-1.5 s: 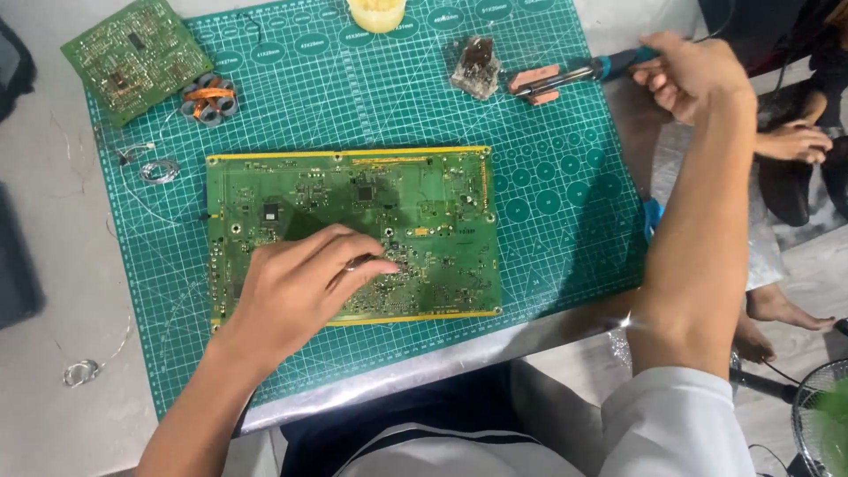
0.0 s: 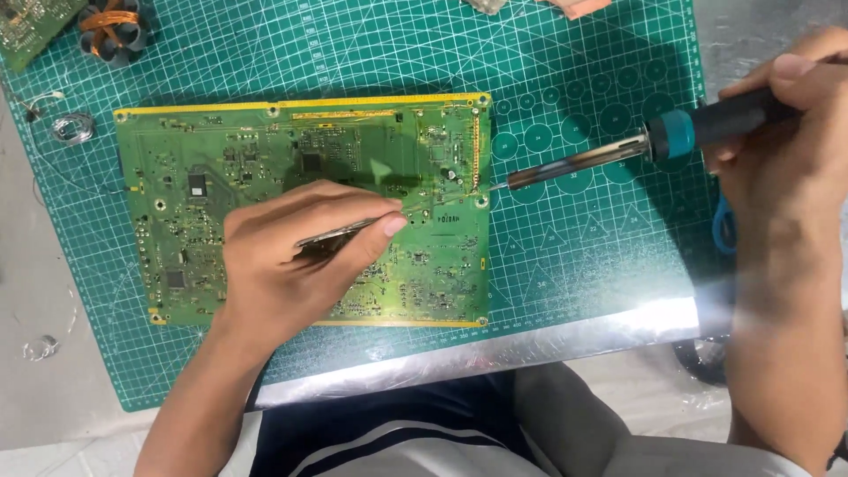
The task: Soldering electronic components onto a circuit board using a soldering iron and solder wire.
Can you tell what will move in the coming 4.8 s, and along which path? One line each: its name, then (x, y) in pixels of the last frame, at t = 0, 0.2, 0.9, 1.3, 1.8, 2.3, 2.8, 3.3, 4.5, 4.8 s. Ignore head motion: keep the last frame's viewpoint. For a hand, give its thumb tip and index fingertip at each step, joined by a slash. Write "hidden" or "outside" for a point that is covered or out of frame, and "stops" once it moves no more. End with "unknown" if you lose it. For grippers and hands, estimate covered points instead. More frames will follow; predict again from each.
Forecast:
metal tweezers: (380, 220) (383, 220) (385, 216) (386, 217) (386, 218) (392, 219) (397, 223) (404, 234) (387, 240) (383, 225)
left hand: (400, 227)/(396, 210) (405, 226)/(401, 212) (406, 223)/(404, 211) (408, 225)/(404, 210) (410, 223)/(406, 212) (412, 227)/(412, 211) (418, 229)/(415, 218) (423, 235)/(426, 227) (414, 250)/(403, 230) (406, 234)/(406, 217)
right hand: (780, 70)/(765, 91) (780, 70)/(752, 89) (772, 74)/(732, 102) (767, 74)/(730, 97) (769, 76)/(723, 97) (778, 70)/(731, 95) (775, 80)/(732, 94) (785, 80)/(741, 97) stops

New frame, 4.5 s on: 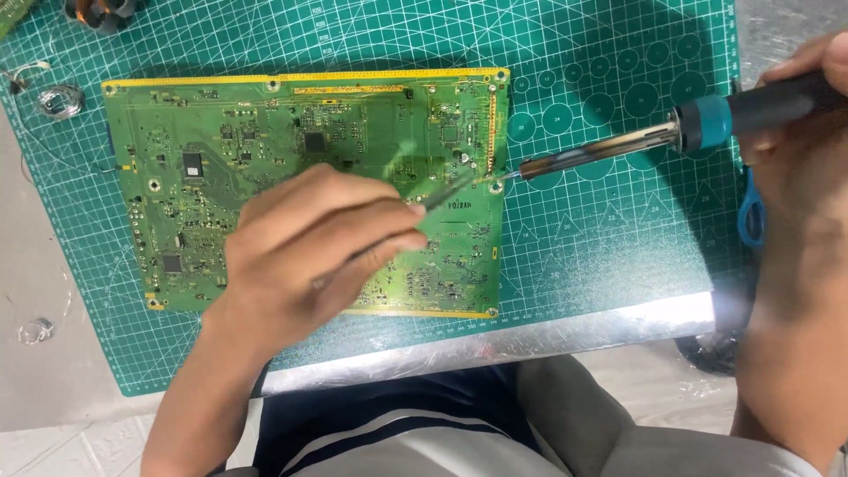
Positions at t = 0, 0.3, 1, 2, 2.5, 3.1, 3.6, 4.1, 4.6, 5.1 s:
metal tweezers: (398, 229) (394, 213) (396, 214) (400, 213) (404, 211) (398, 215) (400, 214) (396, 210) (406, 211) (407, 209)
left hand: (426, 240)/(416, 219) (418, 223)/(419, 205) (419, 221)/(419, 205) (424, 221)/(424, 206) (428, 219)/(429, 203) (420, 219)/(422, 208) (423, 221)/(425, 209) (420, 217)/(422, 204) (427, 215)/(429, 207) (426, 213)/(429, 205)
right hand: (828, 55)/(778, 76) (826, 52)/(780, 76) (823, 56)/(772, 77) (819, 56)/(772, 79) stops

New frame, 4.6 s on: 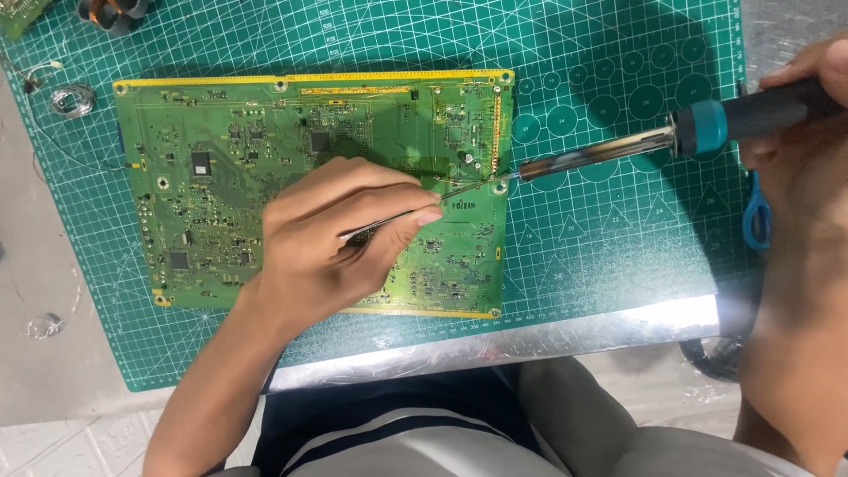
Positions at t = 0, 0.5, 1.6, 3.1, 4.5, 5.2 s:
metal tweezers: (413, 211) (414, 209) (414, 211) (394, 206) (408, 211) (413, 208)
right hand: (823, 57)/(774, 82) (824, 61)/(772, 86) (819, 63)/(778, 87) (825, 66)/(777, 88) (821, 67)/(777, 88) (837, 86)/(774, 85)

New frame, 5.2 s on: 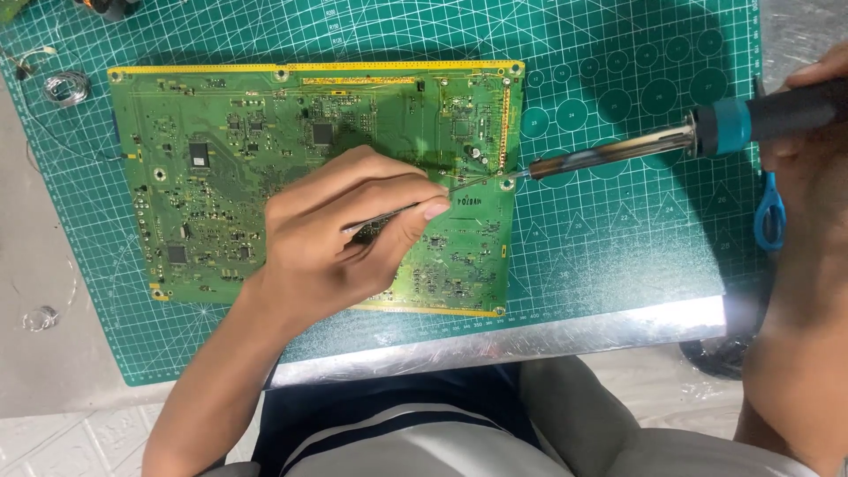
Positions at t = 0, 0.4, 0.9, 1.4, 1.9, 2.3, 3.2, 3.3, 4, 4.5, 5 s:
metal tweezers: (419, 204) (419, 205) (420, 208) (423, 208) (424, 208) (426, 209) (423, 219) (410, 222) (401, 219) (404, 217) (397, 213)
left hand: (436, 207)/(444, 196) (436, 210)/(444, 199) (434, 210)/(442, 200) (436, 208)/(445, 202) (436, 209)/(445, 202) (436, 211)/(450, 203) (443, 226)/(446, 213) (438, 229)/(440, 210) (422, 221)/(425, 214) (429, 219)/(431, 211) (424, 217)/(422, 209)
right hand: outside/(789, 80) outside/(787, 83) outside/(786, 83) outside/(786, 79) outside/(786, 79) outside/(790, 81) outside/(791, 81) outside/(805, 79) outside/(813, 81) outside/(803, 81) outside/(811, 79)

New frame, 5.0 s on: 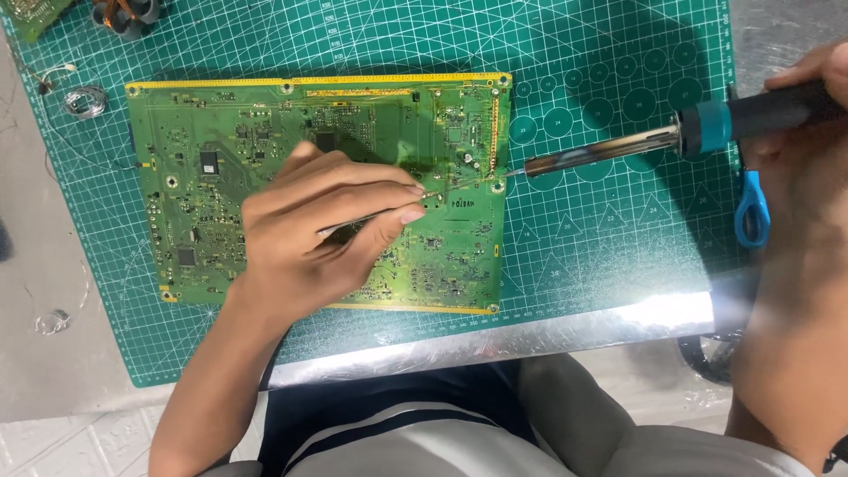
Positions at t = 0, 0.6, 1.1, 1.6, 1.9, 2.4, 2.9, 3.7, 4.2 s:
metal tweezers: (395, 208) (400, 207) (399, 207) (400, 208) (397, 210) (400, 208) (405, 205) (417, 207) (418, 206)
left hand: (419, 212)/(417, 205) (422, 209)/(424, 206) (419, 210)/(422, 206) (423, 209)/(427, 205) (418, 215)/(420, 206) (426, 211)/(424, 203) (432, 203)/(430, 200) (428, 208)/(437, 202) (433, 204)/(437, 204)
right hand: (825, 61)/(781, 85) (827, 60)/(782, 90) (823, 63)/(778, 86) (830, 66)/(780, 87) (818, 66)/(783, 86) (830, 66)/(777, 87) (825, 75)/(780, 90) (809, 71)/(765, 92) (813, 68)/(763, 88)

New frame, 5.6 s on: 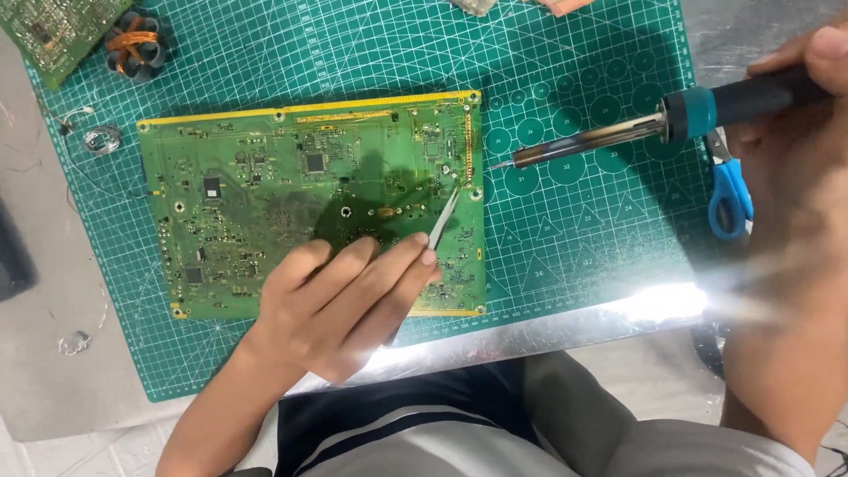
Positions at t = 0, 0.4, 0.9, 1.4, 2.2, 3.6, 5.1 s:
metal tweezers: (433, 242) (436, 235) (446, 237) (463, 235) (381, 229) (387, 225) (380, 227)
soldering iron with black and teal handle: (681, 117) (678, 117) (670, 119) (671, 121) (673, 121) (668, 125) (636, 135)
left hand: (433, 273)/(427, 258) (430, 254)/(434, 246) (434, 269)/(444, 251) (435, 278)/(460, 251) (404, 237)/(397, 220) (398, 232)/(397, 221) (396, 228)/(396, 222)
right hand: (815, 48)/(763, 78) (805, 48)/(758, 74) (800, 49)/(750, 73) (808, 50)/(758, 81) (795, 51)/(746, 77) (782, 56)/(748, 80) (742, 68)/(712, 89)

